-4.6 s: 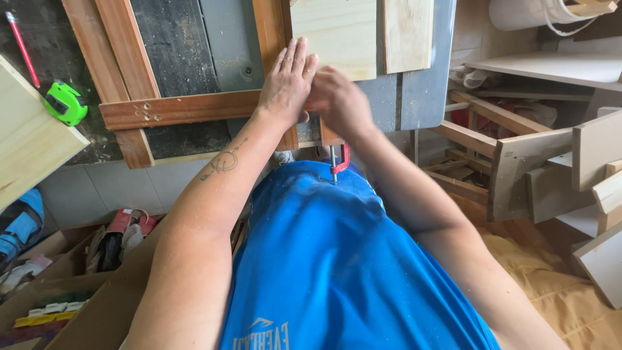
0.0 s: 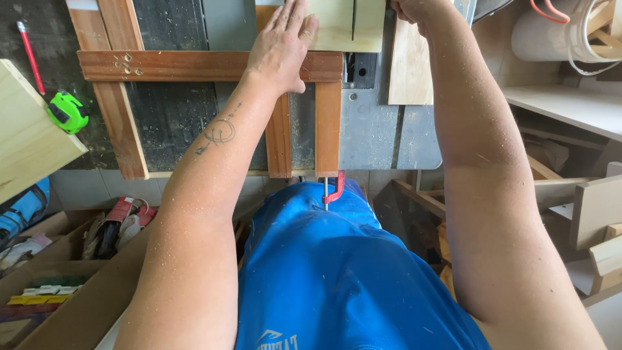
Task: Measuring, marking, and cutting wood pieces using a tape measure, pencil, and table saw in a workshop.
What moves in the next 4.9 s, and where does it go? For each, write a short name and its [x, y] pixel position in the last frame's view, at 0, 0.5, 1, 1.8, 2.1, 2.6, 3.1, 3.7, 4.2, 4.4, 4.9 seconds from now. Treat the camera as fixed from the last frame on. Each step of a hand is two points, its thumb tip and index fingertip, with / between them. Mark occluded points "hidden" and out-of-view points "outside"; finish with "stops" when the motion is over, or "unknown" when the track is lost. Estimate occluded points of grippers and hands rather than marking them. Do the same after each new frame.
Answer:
small pale wooden board: [326, 17] [324, 15] [326, 14] [322, 19] [320, 25] [313, 43] [312, 78] [313, 81] stops
reddish wooden saw sled: [211, 66] [208, 61] [206, 57] [203, 57] [204, 67] [206, 104] [212, 156] [212, 152] stops
left hand: [300, 90]/[313, 19] [298, 85]/[311, 12] [292, 74]/[308, 10] [284, 65]/[299, 11] [285, 82]/[298, 28] [287, 117]/[300, 67] [283, 154]/[300, 125] [287, 145]/[301, 121] [287, 150]/[303, 118] [288, 151]/[304, 118] [290, 155]/[305, 114]

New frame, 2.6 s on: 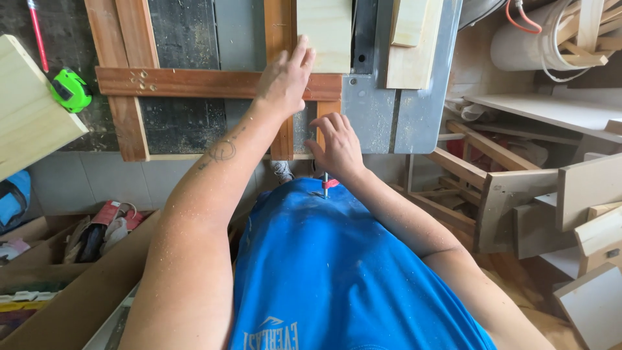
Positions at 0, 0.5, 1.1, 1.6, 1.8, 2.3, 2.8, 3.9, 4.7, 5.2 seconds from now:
small pale wooden board: [324, 29] [322, 60] [322, 67] [322, 71] [323, 71] [324, 70] [325, 66] [326, 57] [328, 50] [328, 46]
reddish wooden saw sled: [220, 84] [224, 134] [222, 134] [224, 136] [224, 136] [223, 132] [225, 123] [224, 105] [224, 93] [223, 83]
left hand: [296, 102]/[310, 51] [291, 136]/[310, 106] [294, 131]/[309, 106] [294, 135]/[312, 102] [295, 137]/[313, 102] [296, 141]/[313, 98] [296, 132]/[314, 87] [295, 90]/[317, 68] [294, 79]/[317, 55] [295, 71]/[317, 45]
right hand: [307, 141]/[314, 126] [306, 154]/[314, 113] [314, 148]/[315, 117] [309, 141]/[299, 120] [310, 141]/[300, 120] [307, 137]/[301, 115] [309, 130]/[305, 104] [311, 116]/[305, 85] [312, 101]/[307, 72] [311, 92]/[307, 62]

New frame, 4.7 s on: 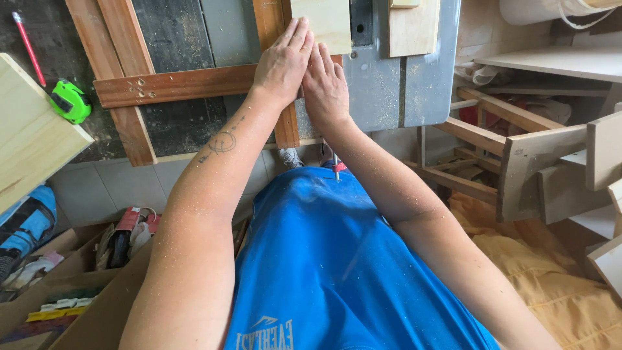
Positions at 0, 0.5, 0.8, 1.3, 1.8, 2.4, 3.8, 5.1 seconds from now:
small pale wooden board: [323, 20] [323, 16] [323, 13] [325, 6] [326, 1] outside outside outside
reddish wooden saw sled: [219, 82] [216, 72] [215, 68] [213, 58] [213, 53] [212, 47] [209, 33] [203, 28]
left hand: [290, 57]/[312, 27] [290, 49]/[310, 16] [290, 43]/[309, 12] [288, 34]/[308, 2] [290, 28]/outside [294, 20]/outside [298, 7]/outside outside
right hand: [311, 80]/[303, 48] [310, 70]/[302, 37] [309, 64]/[301, 32] [309, 57]/[300, 21] [306, 50]/[299, 15] [306, 43]/[300, 7] [306, 31]/outside [315, 41]/[292, 3]

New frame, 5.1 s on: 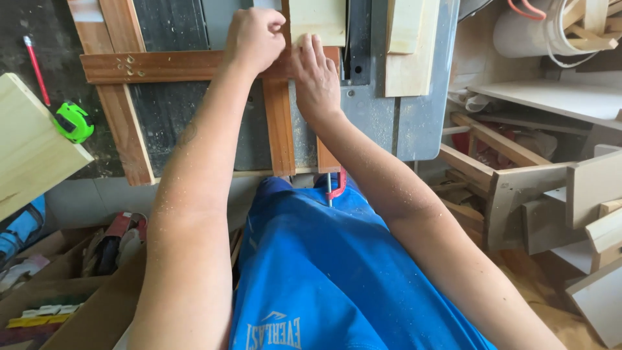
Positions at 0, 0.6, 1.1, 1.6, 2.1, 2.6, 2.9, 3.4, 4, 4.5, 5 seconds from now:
small pale wooden board: [318, 17] [283, 7] [229, 2] [76, 139] outside outside outside outside outside outside outside
reddish wooden saw sled: [210, 65] [207, 67] [225, 63] stops
left hand: [274, 37]/[279, 41] [289, 4]/outside [258, 2]/outside [142, 173]/[72, 151] outside outside outside outside outside outside outside
right hand: [316, 82]/[296, 48] [264, 90]/[255, 52] [249, 129]/[243, 104] [135, 165]/[132, 144] [65, 203]/[74, 194] outside outside outside outside outside outside

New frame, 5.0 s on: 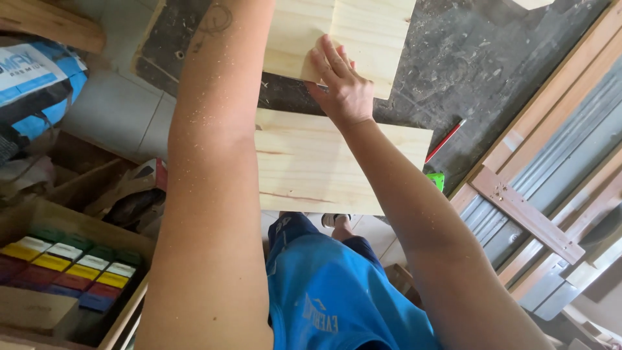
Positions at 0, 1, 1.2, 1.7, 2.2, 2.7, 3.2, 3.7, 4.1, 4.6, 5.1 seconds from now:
small pale wooden board: [298, 31] [299, 37] [298, 37] [252, 30] stops
large pale board with brown streaks: [330, 163] [330, 163] [330, 163] [330, 163] [333, 159] [332, 155] [327, 145] [331, 150] [321, 145] stops
wide pale wooden panel: [369, 34] [369, 34] [361, 42] [319, 57] stops
left hand: [297, 39]/[278, 21] [283, 80]/[274, 55] [273, 79]/[269, 54] [192, 49]/[186, 34] [224, 170]/[224, 167] [240, 167]/[232, 160] [238, 156]/[228, 148] [264, 154]/[239, 122] [324, 150]/[318, 106] [389, 202]/[387, 163] [393, 270]/[391, 251]
right hand: [310, 71]/[313, 55] [335, 74]/[356, 50] [361, 90]/[399, 70] [328, 144]/[339, 114] [395, 223]/[419, 204] [396, 232]/[414, 207] [387, 230]/[397, 212] [380, 224]/[392, 211] [380, 239]/[392, 229] [440, 262]/[445, 251] [492, 222]/[532, 203]

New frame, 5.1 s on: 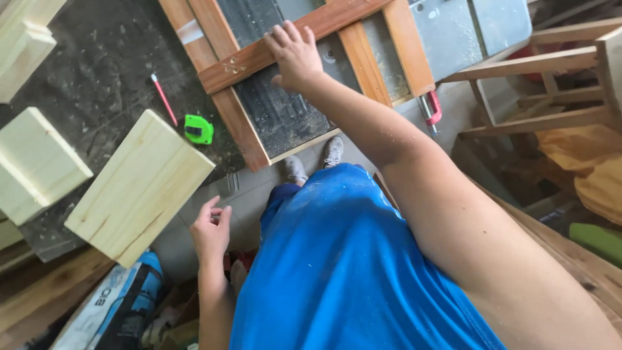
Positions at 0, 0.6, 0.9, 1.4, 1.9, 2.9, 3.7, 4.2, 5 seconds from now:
reddish wooden saw sled: [303, 31] [338, 118] [342, 118] [332, 126] stops
left hand: [227, 208]/[217, 197] [239, 206]/[235, 196] [276, 195]/[270, 179] [345, 198]/[335, 184] [440, 166]/[434, 170] [497, 129]/[488, 133] [561, 99]/[552, 100] [574, 58]/[550, 37] [505, 106]/[482, 94]
right hand: [270, 82]/[263, 31] [310, 137]/[305, 123] [318, 147]/[312, 127] [390, 162]/[387, 150] [491, 93]/[495, 86] outside outside [570, 92]/[598, 26] [527, 90]/[506, 86]

